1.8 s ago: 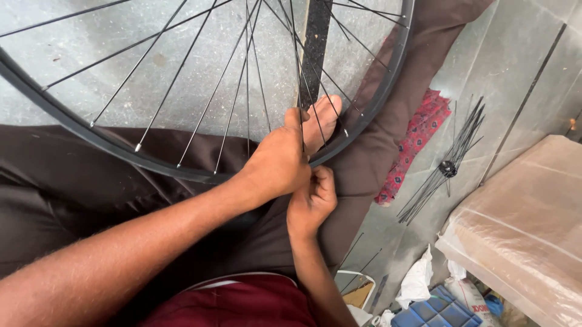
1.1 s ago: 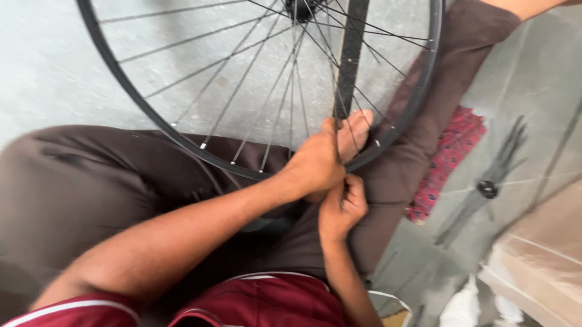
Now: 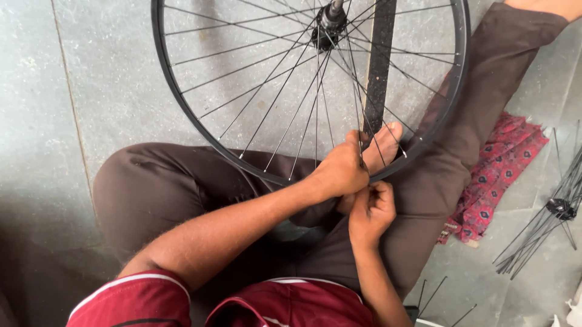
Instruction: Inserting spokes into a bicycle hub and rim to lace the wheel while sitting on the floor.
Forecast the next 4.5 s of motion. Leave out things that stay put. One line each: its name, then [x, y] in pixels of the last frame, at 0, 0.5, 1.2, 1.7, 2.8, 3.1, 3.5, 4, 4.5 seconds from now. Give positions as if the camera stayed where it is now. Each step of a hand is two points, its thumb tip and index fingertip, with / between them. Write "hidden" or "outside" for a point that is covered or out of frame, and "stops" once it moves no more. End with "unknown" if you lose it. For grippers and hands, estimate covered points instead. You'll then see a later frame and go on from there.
black spoked bicycle wheel: [318, 41] [314, 50] [306, 83] [300, 86] [294, 42] [278, 37] [306, 63] [345, 103] [302, 102]
left hand: [360, 168]/[358, 137] [357, 170]/[355, 137] [355, 162]/[354, 136] [353, 167]/[350, 141] [265, 115]/[258, 98] [311, 80]/[311, 86] [328, 85]/[324, 99] [350, 141]/[349, 147] [373, 154]/[372, 150]
right hand: [362, 184]/[365, 183] [359, 185]/[361, 186] [367, 184]/[368, 179] [374, 176]/[372, 176] [286, 180]/[287, 170] [320, 67]/[314, 55] [351, 104]/[347, 114] [497, 178]/[496, 171] [493, 169]/[489, 163]

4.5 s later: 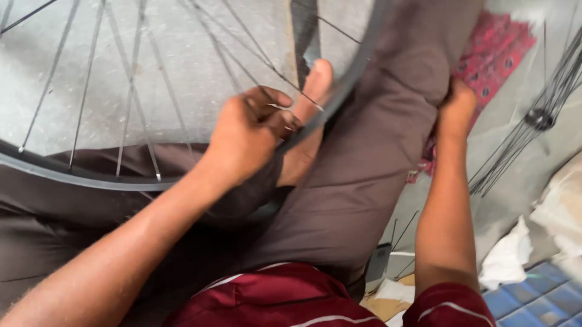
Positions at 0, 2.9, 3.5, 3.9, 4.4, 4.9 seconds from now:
black spoked bicycle wheel: [155, 50] outside outside outside outside outside
left hand: [287, 115]/[288, 107] [286, 139]/[282, 118] [284, 139]/[279, 114] [281, 138]/[279, 111] [279, 138]/[274, 107] [281, 139]/[275, 106]

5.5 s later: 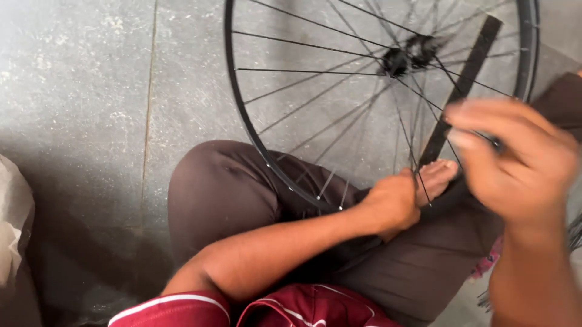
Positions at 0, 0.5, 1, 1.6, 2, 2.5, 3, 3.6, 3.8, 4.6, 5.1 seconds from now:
black spoked bicycle wheel: [391, 68] [379, 105] [422, 143] [418, 154] [397, 137] [367, 127] [353, 117] [357, 120] [357, 117] [350, 115] [348, 122]
left hand: [408, 210]/[402, 184] [402, 203]/[394, 179] [412, 203]/[400, 188] [417, 208]/[405, 195] [398, 200]/[383, 180] [408, 204]/[401, 199] [404, 197]/[400, 192] [405, 193]/[394, 190] [403, 194]/[394, 189] [394, 205]/[395, 182] [398, 204]/[395, 184]
right hand: [457, 142]/[457, 136] [419, 268]/[420, 260] [458, 241]/[460, 239] [469, 205]/[471, 202] [506, 235]/[509, 231] [386, 233]/[390, 229] [392, 221]/[399, 222] [395, 215]/[394, 213] [394, 215]/[394, 215] [393, 217]/[393, 215] [416, 214]/[413, 207]

